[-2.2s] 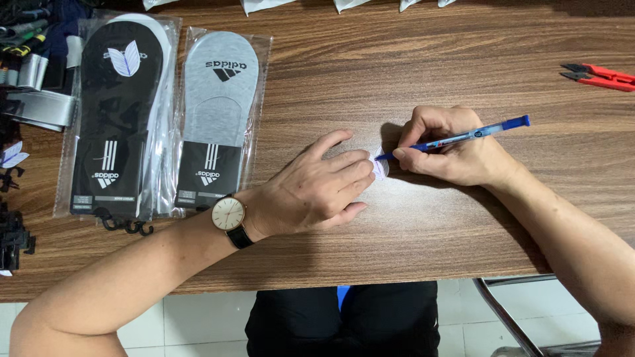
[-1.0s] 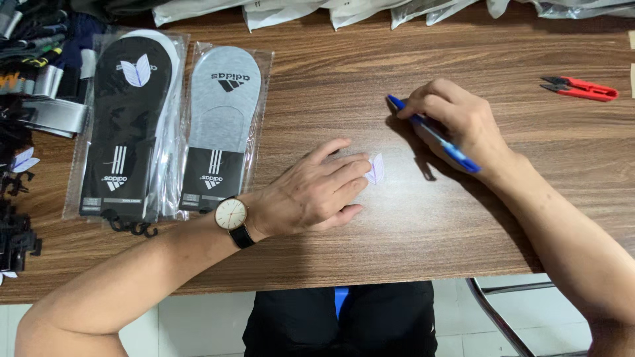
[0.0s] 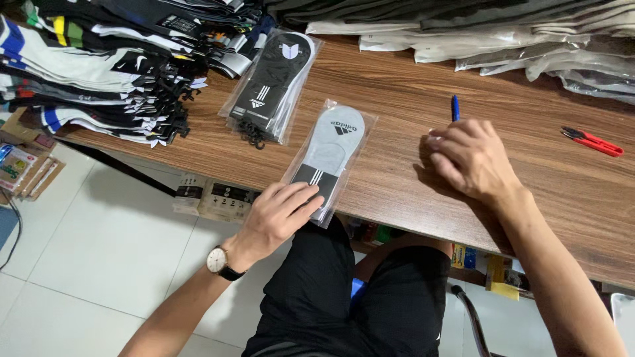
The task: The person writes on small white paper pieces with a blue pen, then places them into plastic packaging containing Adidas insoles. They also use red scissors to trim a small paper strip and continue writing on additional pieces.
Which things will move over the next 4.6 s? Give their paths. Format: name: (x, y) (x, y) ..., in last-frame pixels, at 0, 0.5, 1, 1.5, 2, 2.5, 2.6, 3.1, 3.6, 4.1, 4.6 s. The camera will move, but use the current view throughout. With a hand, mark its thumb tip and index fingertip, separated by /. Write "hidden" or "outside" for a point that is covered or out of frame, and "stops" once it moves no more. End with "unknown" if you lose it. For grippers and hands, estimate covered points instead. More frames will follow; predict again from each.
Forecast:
white leaf-shaped paper tag: (420, 136) (420, 136) (420, 136) (420, 136) (420, 136) (420, 136) (420, 136) (398, 172) (385, 176) (370, 179) (369, 180)
bagged grey Adidas socks: (329, 162) (333, 171) (339, 194) (358, 181) (385, 192) (326, 151) (323, 149) (316, 132) (320, 127) (335, 128) (338, 124)
left hand: (309, 211)/(318, 193) (262, 163)/(259, 143) (278, 162)/(280, 156) (288, 150)/(296, 156) (309, 178)/(312, 167) (306, 197)/(334, 180) (308, 233)/(336, 202) (333, 210)/(334, 180) (343, 178)/(343, 168) (366, 175)/(370, 158) (369, 181)/(376, 165)
right hand: (434, 158)/(431, 140) (405, 161)/(407, 145) (396, 191)/(398, 180) (448, 188)/(450, 191) (542, 227)/(542, 217) (338, 255)/(330, 242) (370, 224)/(362, 195) (394, 219)/(404, 172) (403, 216)/(404, 208) (380, 189)/(376, 184) (379, 192)/(370, 182)

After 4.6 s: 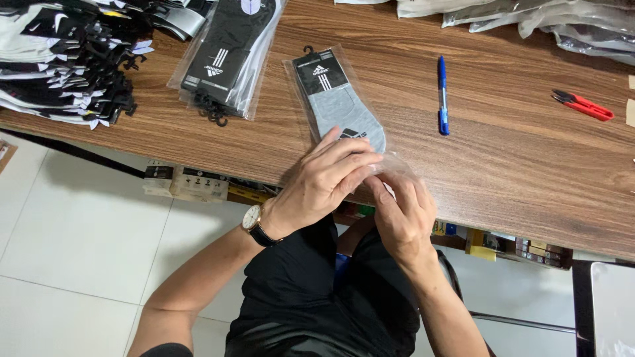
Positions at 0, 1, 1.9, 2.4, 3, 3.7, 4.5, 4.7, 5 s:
white leaf-shaped paper tag: (371, 175) (367, 175) (355, 153) (353, 154) (348, 159) (333, 160) (338, 140) (339, 151) (336, 162)
bagged grey Adidas socks: (336, 105) (339, 117) (327, 113) (325, 114) (324, 112) (316, 116) (324, 113) (324, 116) (325, 120)
left hand: (370, 176)/(379, 157) (376, 226)/(390, 222) (368, 218)/(383, 221) (367, 218)/(383, 220) (369, 226)/(383, 225) (355, 223)/(363, 217) (304, 171)/(316, 142) (328, 168)/(335, 145) (317, 205)/(326, 175)
right hand: (379, 186)/(370, 176) (368, 203)/(373, 187) (352, 202)/(365, 166) (349, 204)/(365, 158) (355, 208)/(353, 164) (401, 200)/(399, 170) (372, 147)/(369, 132) (367, 163)/(364, 149) (354, 198)/(370, 125)

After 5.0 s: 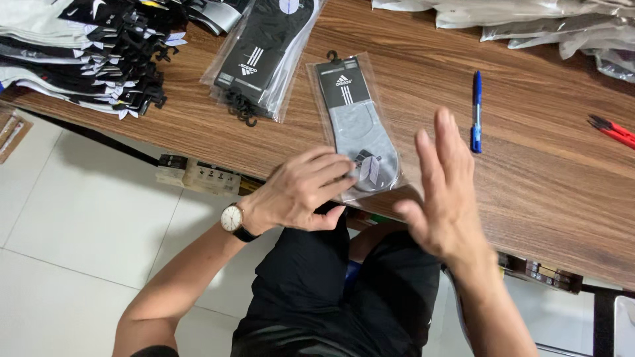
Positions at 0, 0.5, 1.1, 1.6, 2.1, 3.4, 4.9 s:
white leaf-shaped paper tag: (369, 170) (385, 123) (402, 75) outside stops
bagged grey Adidas socks: (356, 124) (361, 157) (366, 110) (295, 45) (296, 47) hidden (242, 40)
bagged white Adidas socks: hidden hidden hidden hidden hidden outside (411, 26)
left hand: (340, 209)/(352, 179) (359, 192)/(375, 175) (332, 123)/(322, 101) (282, 59)/(238, 18) (298, 100)/(258, 23) (373, 171)/(367, 161) (360, 67)/(352, 63)
right hand: (384, 207)/(409, 135) (390, 227)/(395, 194) (547, 301)/(493, 261) (516, 289)/(478, 235) (351, 61)/(354, 55) outside (588, 204)/(567, 192)

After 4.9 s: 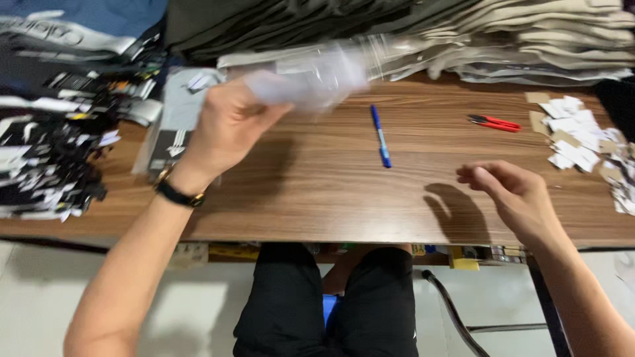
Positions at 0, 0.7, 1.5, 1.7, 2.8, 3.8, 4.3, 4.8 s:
bagged white Adidas socks: (308, 79) (287, 136) (285, 178) (275, 176) (277, 139) (275, 123) stops
left hand: (278, 116)/(273, 114) (288, 183)/(278, 169) (223, 167)/(245, 148) (211, 129)/(217, 114) (298, 146)/(278, 89) (301, 133)/(283, 99) (300, 133)/(281, 98) (300, 129)/(281, 94)
right hand: (476, 174)/(464, 170) (469, 197)/(467, 186) (357, 183)/(365, 134) (356, 195)/(351, 185) (424, 133)/(424, 111) (580, 157)/(592, 155) (608, 138)/(603, 142) (557, 155)/(557, 158)

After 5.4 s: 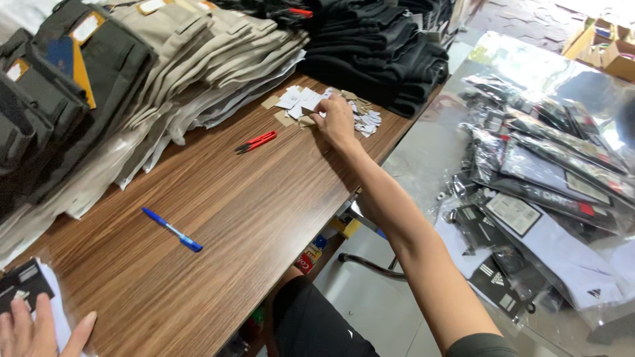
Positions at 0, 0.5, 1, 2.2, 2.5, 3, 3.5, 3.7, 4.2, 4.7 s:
small white and brown paper strip: hidden (167, 252) (144, 247) (120, 260) (126, 253) (125, 257) (129, 260) (140, 261) (144, 241) (125, 242)
red thread scissors: (256, 142) (256, 142) (256, 142) (256, 142) (256, 142) (256, 142) (256, 142) (256, 142) (244, 148) (231, 154)
left hand: (85, 332)/(85, 303) (167, 279)/(154, 256) (146, 248)/(153, 261) (125, 275)/(119, 263) (129, 262)/(121, 248) (125, 265)/(121, 255) (126, 262)/(130, 257) (131, 263)/(137, 263) (135, 251)/(141, 244) (124, 245)/(127, 239)
right hand: (313, 116)/(320, 113) (185, 250)/(185, 250) (184, 253)/(183, 228) (136, 254)/(127, 245) (140, 253)/(128, 243) (139, 253)/(128, 249) (144, 248)/(142, 251) (141, 252)/(145, 256) (198, 156)/(193, 145) (238, 157)/(243, 154)

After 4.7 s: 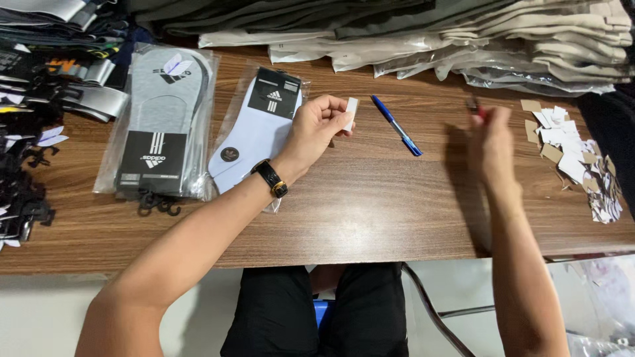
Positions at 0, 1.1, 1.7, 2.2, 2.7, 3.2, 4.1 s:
small white and brown paper strip: (350, 113) (331, 89) (335, 93) (338, 94) (337, 95) (342, 99) (343, 101)
red thread scissors: (477, 112) (353, 97) (352, 108) stops
left hand: (349, 115)/(352, 112) (330, 91)/(331, 86) (334, 98)/(334, 88) (335, 100)/(335, 91) (335, 101)/(336, 92) (337, 101)/(341, 96) (338, 103)/(342, 98)
right hand: (474, 118)/(478, 118) (359, 99)/(350, 111) (354, 115)/(348, 124) (355, 115)/(350, 126) (356, 113)/(355, 129) (358, 112)/(351, 126) (359, 113)/(358, 131)

